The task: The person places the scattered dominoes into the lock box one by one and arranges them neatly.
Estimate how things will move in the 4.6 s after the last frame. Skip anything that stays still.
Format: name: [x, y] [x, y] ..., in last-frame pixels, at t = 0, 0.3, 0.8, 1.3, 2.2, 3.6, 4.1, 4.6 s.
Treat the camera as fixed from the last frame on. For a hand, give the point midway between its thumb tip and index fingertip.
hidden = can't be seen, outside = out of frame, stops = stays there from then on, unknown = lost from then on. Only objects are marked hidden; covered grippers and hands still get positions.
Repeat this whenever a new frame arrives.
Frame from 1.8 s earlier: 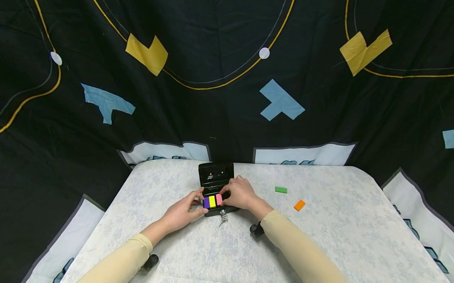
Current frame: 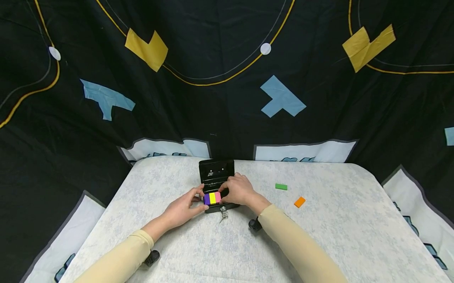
right hand: [215, 196] [214, 196] [220, 190] [247, 190] [284, 200] [295, 202] stops

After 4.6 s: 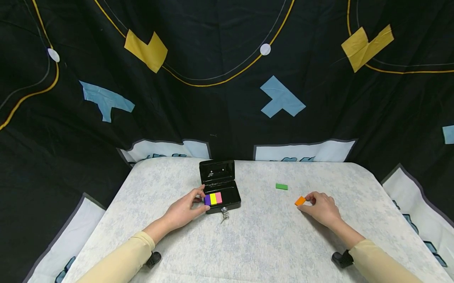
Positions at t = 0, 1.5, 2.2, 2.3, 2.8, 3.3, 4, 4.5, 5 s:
orange domino: [300, 201] [295, 197] [272, 188] [269, 188] [255, 187] [242, 187] [228, 191] [224, 195] [224, 196]
right hand: [296, 203] [291, 197] [268, 188] [264, 188] [251, 188] [239, 188] [225, 191] [221, 194] [221, 196]

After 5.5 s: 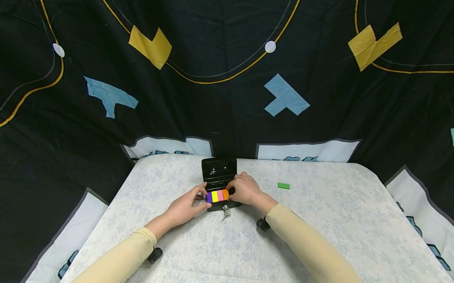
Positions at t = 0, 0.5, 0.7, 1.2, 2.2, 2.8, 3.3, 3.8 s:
right hand: [222, 194] [222, 194] [222, 194] [222, 194] [240, 184] [265, 187] [279, 187] [282, 186]

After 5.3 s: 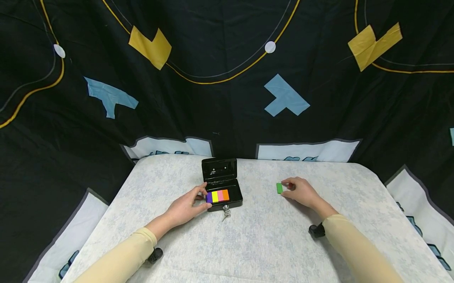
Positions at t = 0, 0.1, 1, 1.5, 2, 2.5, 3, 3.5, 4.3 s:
green domino: [279, 188] [279, 188] [279, 187] [279, 187] [268, 185] [255, 185] [245, 186] [237, 188] [231, 193]
right hand: [276, 187] [276, 187] [275, 187] [274, 187] [264, 185] [251, 185] [241, 186] [232, 187] [228, 193]

